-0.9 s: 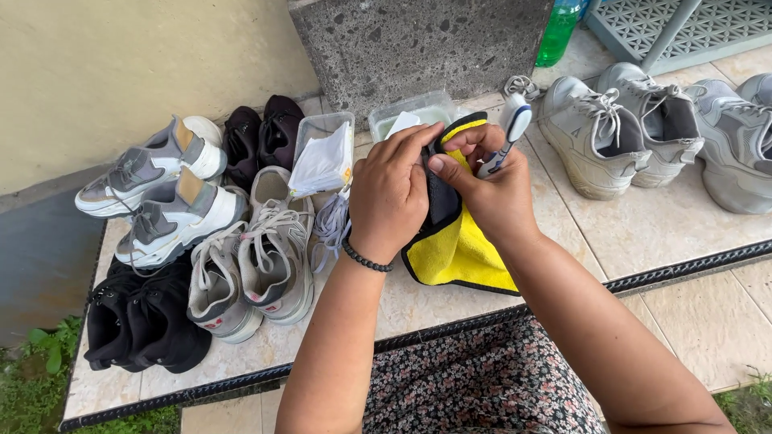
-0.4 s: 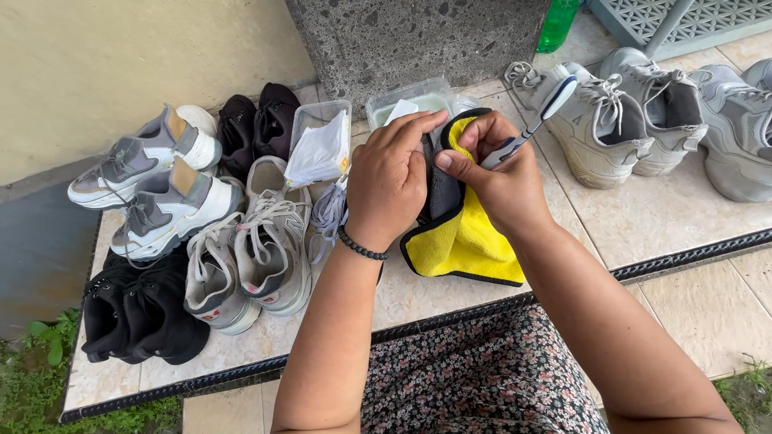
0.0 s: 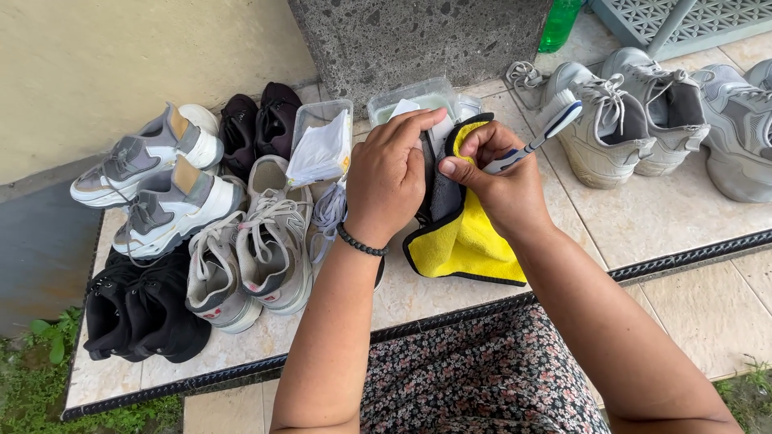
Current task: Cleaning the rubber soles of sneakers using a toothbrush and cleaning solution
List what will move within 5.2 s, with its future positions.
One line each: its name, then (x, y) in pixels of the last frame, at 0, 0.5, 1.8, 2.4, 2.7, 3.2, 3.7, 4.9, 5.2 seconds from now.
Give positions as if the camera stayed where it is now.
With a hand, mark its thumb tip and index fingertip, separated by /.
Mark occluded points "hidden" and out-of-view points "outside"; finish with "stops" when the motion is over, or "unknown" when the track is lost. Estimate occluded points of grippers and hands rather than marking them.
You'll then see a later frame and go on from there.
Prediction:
black canvas sneaker with white sole: (428, 181) (423, 178) (429, 190) (432, 181) (425, 178) (425, 182) (424, 180) (413, 187) (419, 186)
yellow and gray cloth: (462, 222) (459, 235) (473, 251) (463, 206) (468, 231) (473, 241) (471, 243) (491, 238) (491, 238)
white and blue toothbrush: (528, 146) (501, 179) (478, 228) (502, 139) (477, 190) (471, 219) (458, 239) (473, 223) (473, 225)
left hand: (410, 145)/(444, 113) (426, 143)/(425, 112) (436, 143)/(421, 111) (425, 131)/(438, 106) (416, 130)/(421, 101) (413, 127)/(416, 99) (412, 122)/(414, 98) (390, 128)/(405, 104) (399, 126)/(412, 103)
right hand: (441, 162)/(464, 153) (434, 189)/(453, 182) (444, 247)/(462, 238) (437, 154)/(465, 147) (423, 205)/(445, 190) (433, 234)/(451, 213) (438, 252)/(459, 234) (482, 225)/(472, 215) (484, 227)/(473, 215)

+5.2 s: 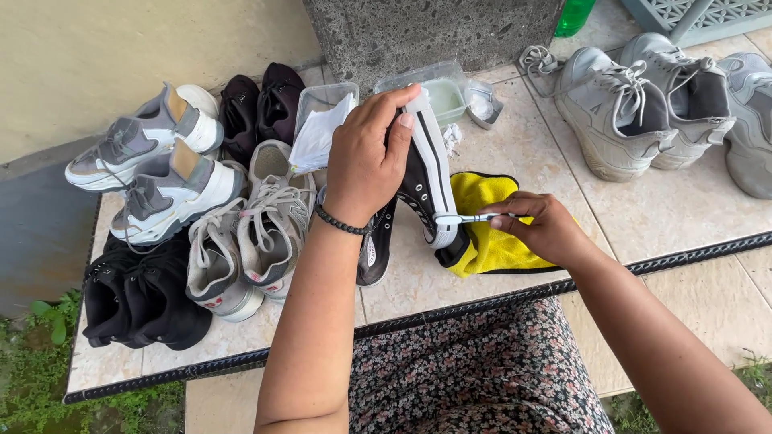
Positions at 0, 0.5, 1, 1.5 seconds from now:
white and blue toothbrush: (479, 218) (477, 236) (488, 150) (520, 140)
left hand: (407, 114)/(421, 89) (411, 115)/(425, 88) (404, 123)/(431, 82) (439, 151)/(417, 83)
right hand: (491, 220)/(479, 208) (487, 237)/(477, 226) (493, 163)/(485, 143) (493, 172)/(483, 144)

